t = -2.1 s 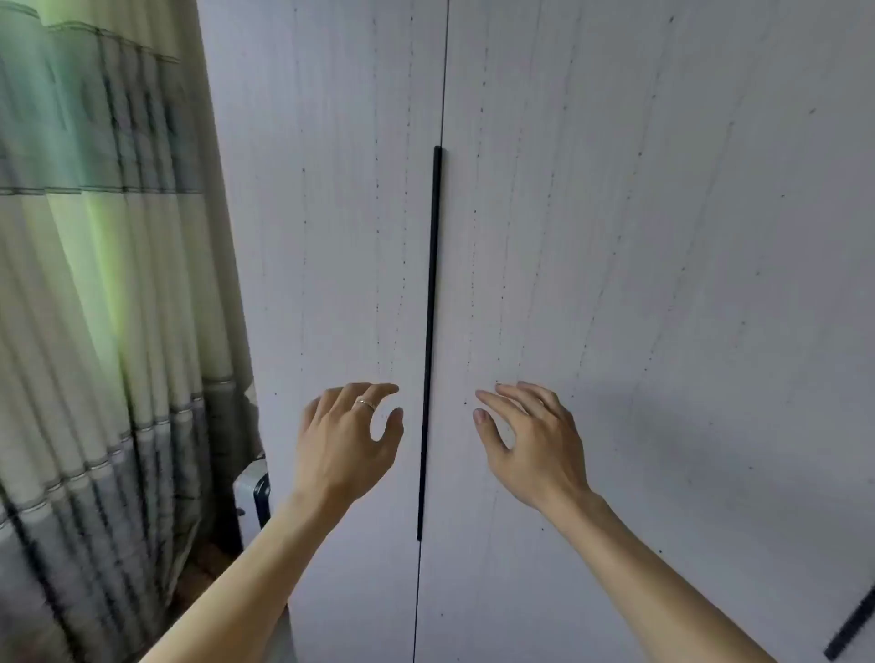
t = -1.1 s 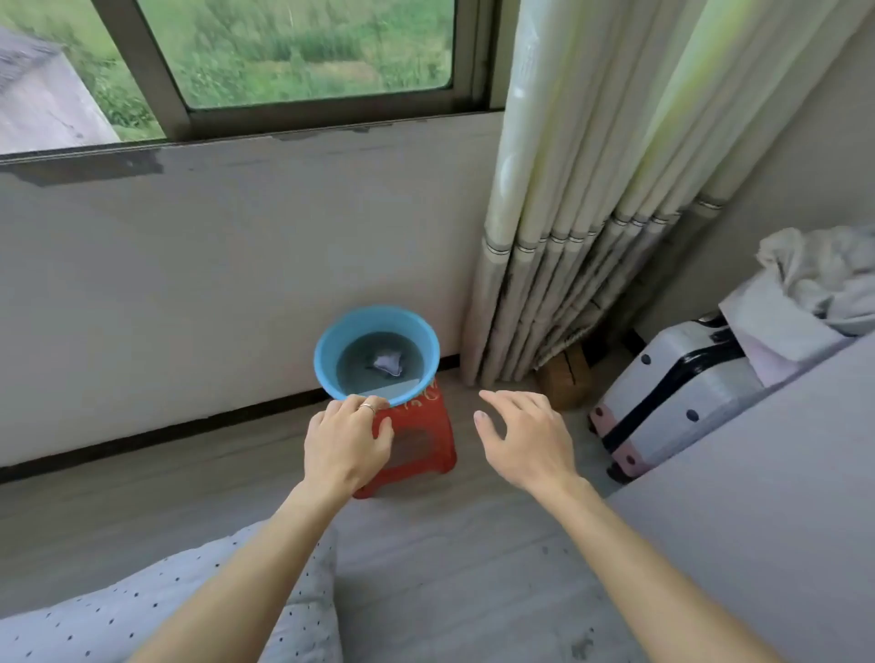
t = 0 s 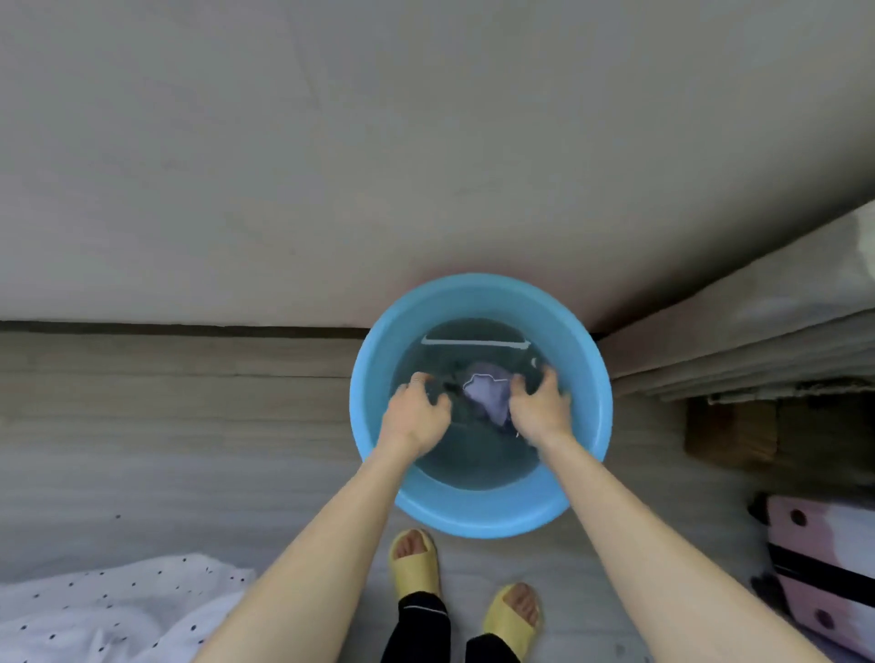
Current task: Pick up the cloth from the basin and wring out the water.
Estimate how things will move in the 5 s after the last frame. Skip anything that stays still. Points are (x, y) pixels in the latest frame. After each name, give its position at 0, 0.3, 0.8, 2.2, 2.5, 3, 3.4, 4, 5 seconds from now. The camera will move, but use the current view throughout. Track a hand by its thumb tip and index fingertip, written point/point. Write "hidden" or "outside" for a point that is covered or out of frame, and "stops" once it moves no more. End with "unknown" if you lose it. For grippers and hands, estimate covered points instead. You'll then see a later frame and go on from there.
small lavender cloth: (487, 391) (464, 398) (470, 395) (472, 405) (461, 407) (466, 408) (445, 412) (467, 392) (540, 410)
left hand: (442, 395)/(432, 378) (453, 372)/(457, 381) (460, 375)/(443, 387) (442, 368)/(451, 403) (444, 370)/(448, 382) (436, 366)/(445, 393) (438, 362)/(449, 379) (439, 412)/(450, 404) (410, 406)/(402, 358)
right hand: (518, 375)/(540, 362) (480, 375)/(482, 382) (515, 364)/(517, 370) (506, 346)/(517, 361) (478, 379)/(482, 385) (509, 348)/(516, 368) (467, 357)/(445, 379) (462, 392)/(489, 371) (514, 377)/(516, 412)

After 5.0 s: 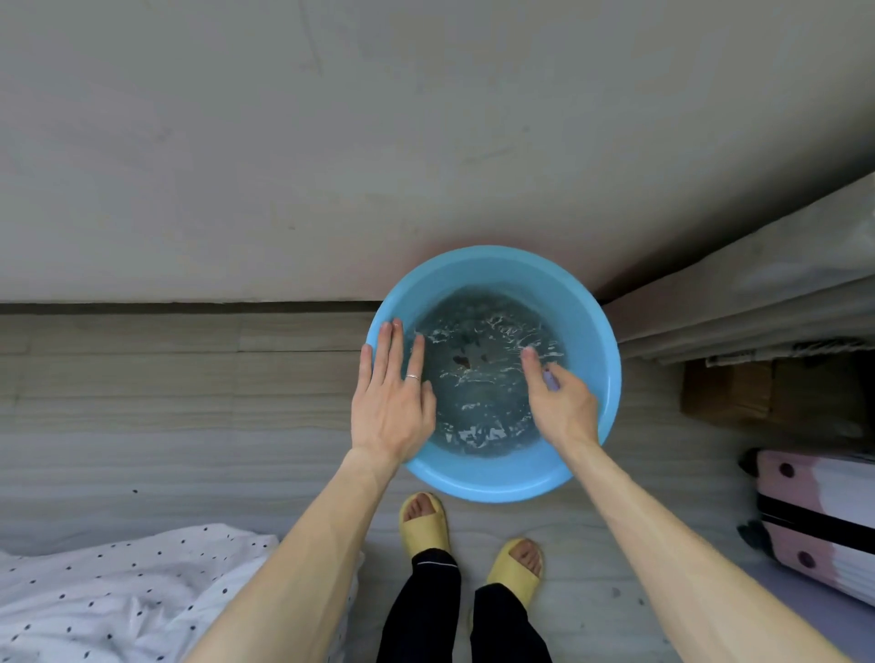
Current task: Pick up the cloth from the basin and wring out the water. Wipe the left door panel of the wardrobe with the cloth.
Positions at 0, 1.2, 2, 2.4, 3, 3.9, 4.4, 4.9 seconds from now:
small lavender cloth: (551, 381) (557, 381) (543, 401) hidden hidden outside hidden hidden
left hand: (422, 381)/(411, 334) (420, 383)/(408, 333) (419, 383)/(408, 329) (418, 385)/(406, 329) (420, 383)/(405, 330) outside unknown
right hand: (526, 351)/(527, 385) (529, 367)/(536, 367) (568, 345)/(535, 410) (544, 366)/(538, 415) (538, 371)/(531, 421) outside/(864, 542) unknown

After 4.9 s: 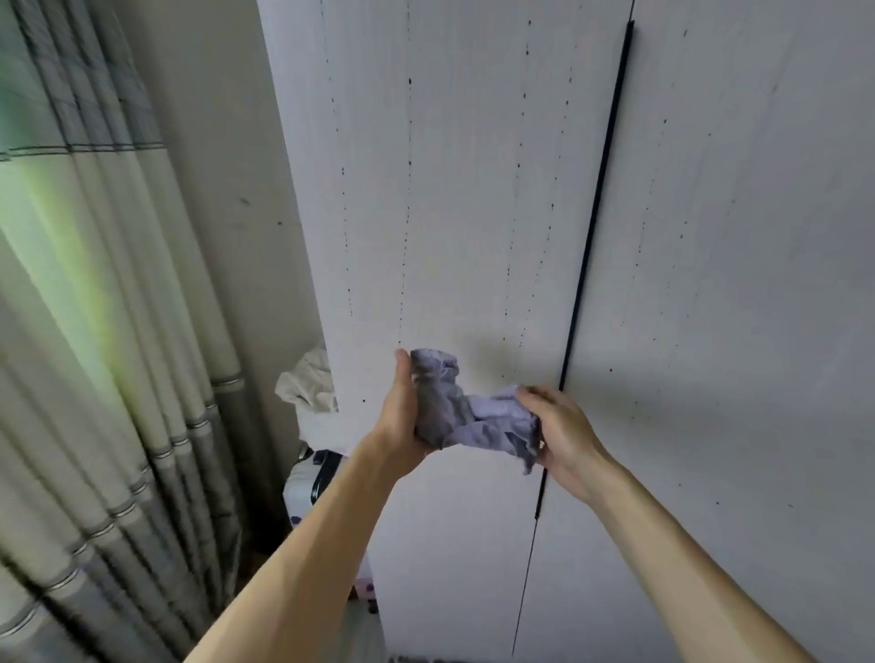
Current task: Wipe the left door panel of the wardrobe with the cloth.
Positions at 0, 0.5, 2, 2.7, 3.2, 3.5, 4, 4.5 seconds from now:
small lavender cloth: (472, 414) (511, 409) (459, 408) (445, 398) (455, 403) (473, 403) (503, 385) (439, 189)
left hand: (413, 348)/(457, 377) (497, 395)/(490, 404) (458, 387)/(463, 361) (428, 390)/(412, 373) (434, 385)/(407, 343) (449, 357)/(449, 374) (443, 384)/(468, 377) (365, 171)/(410, 161)
right hand: (513, 392)/(504, 400) (504, 330)/(510, 307) (475, 373)/(463, 394) (474, 383)/(469, 371) (474, 381)/(480, 387) (488, 365)/(493, 367) (539, 395)/(512, 387) (431, 179)/(452, 190)

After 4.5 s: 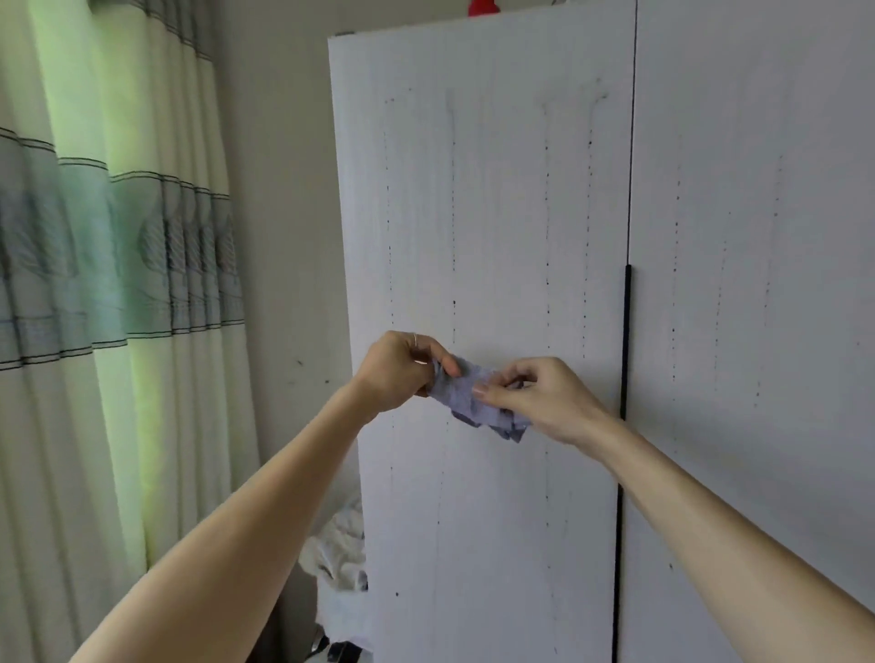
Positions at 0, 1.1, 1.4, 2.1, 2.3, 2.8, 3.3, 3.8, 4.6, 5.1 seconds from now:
small lavender cloth: (479, 398) (401, 107) (370, 123) (474, 95) (448, 138) (502, 145) (555, 159) (567, 116) (567, 93) (455, 134)
left hand: (416, 379)/(455, 376) (354, 196)/(336, 150) (348, 198)/(333, 152) (350, 199)/(336, 155) (350, 199)/(337, 156) (353, 198)/(337, 152) (516, 153)/(507, 100) (518, 152)/(510, 97) (413, 179)/(397, 127) (345, 270)/(358, 270)
right hand: (472, 393)/(491, 400) (409, 127)/(396, 88) (373, 148)/(362, 112) (462, 124)/(476, 79) (453, 159)/(448, 114) (513, 173)/(493, 133) (570, 189)/(549, 141) (576, 148)/(553, 95) (560, 121)/(568, 68) (450, 165)/(447, 115)

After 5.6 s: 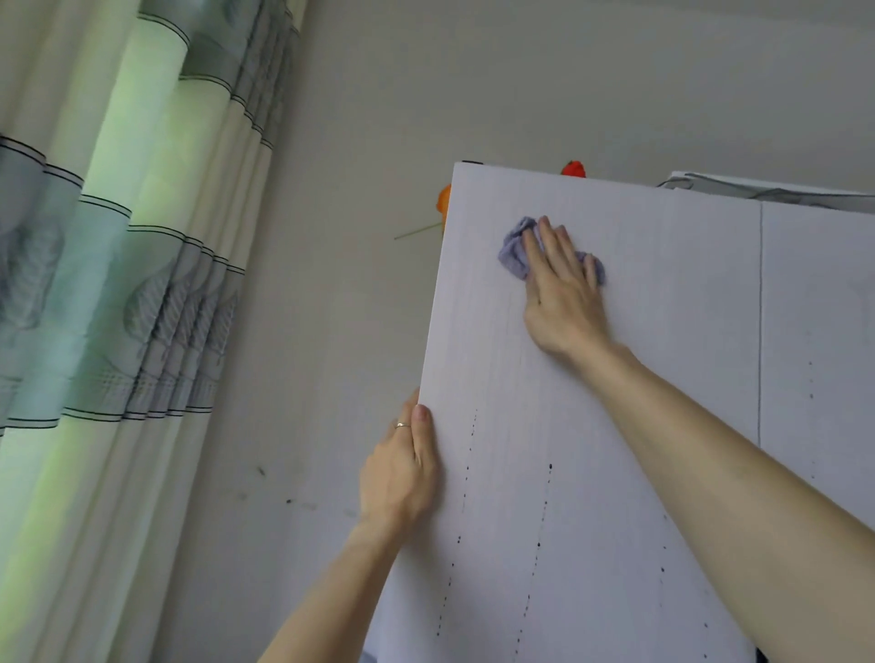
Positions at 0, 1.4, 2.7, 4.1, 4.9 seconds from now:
small lavender cloth: (543, 254) (585, 321) (695, 444) (537, 484) (469, 539)
left hand: (414, 408)/(422, 408) (432, 421)/(442, 364) (504, 426)/(489, 366) (413, 577)/(402, 514) (400, 591)/(388, 524)
right hand: (539, 276)/(534, 229) (570, 336)/(584, 296) (675, 472)/(694, 420) (527, 515)/(527, 460) (458, 579)/(453, 518)

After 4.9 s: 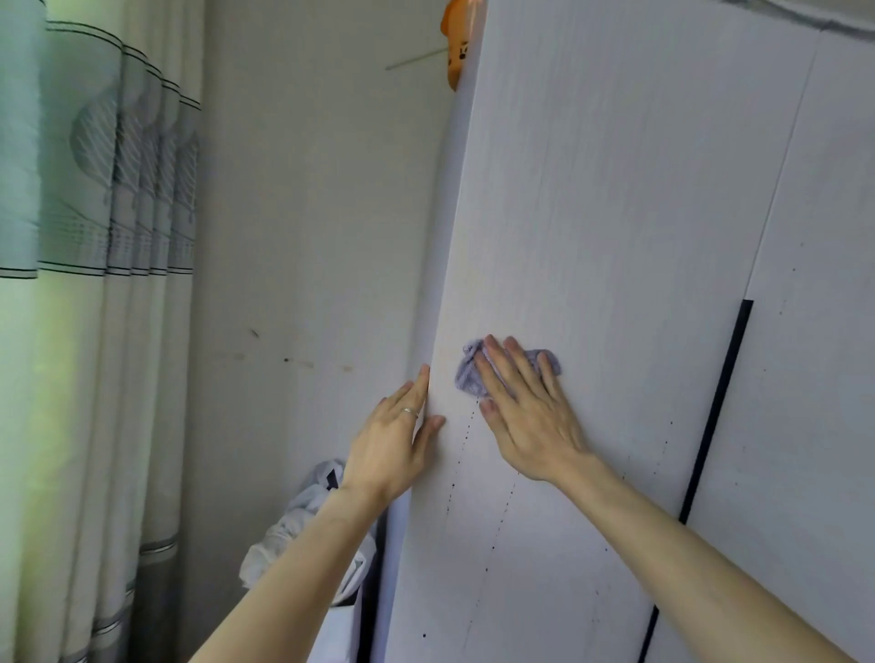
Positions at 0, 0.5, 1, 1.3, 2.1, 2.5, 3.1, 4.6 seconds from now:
small lavender cloth: (498, 368) (472, 343) (464, 383) (538, 298) (568, 449) (647, 372) (665, 383) (514, 490)
left hand: (438, 409)/(422, 360) (438, 409)/(422, 359) (438, 414)/(427, 368) (437, 416)/(421, 366) (516, 410)/(512, 356) (527, 407)/(515, 353) (541, 411)/(513, 355) (433, 506)/(411, 461)
right hand: (489, 397)/(483, 352) (464, 370)/(453, 324) (453, 412)/(440, 366) (523, 325)/(537, 277) (552, 475)/(562, 428) (624, 398)/(651, 357) (643, 409)/(668, 368) (506, 514)/(497, 470)

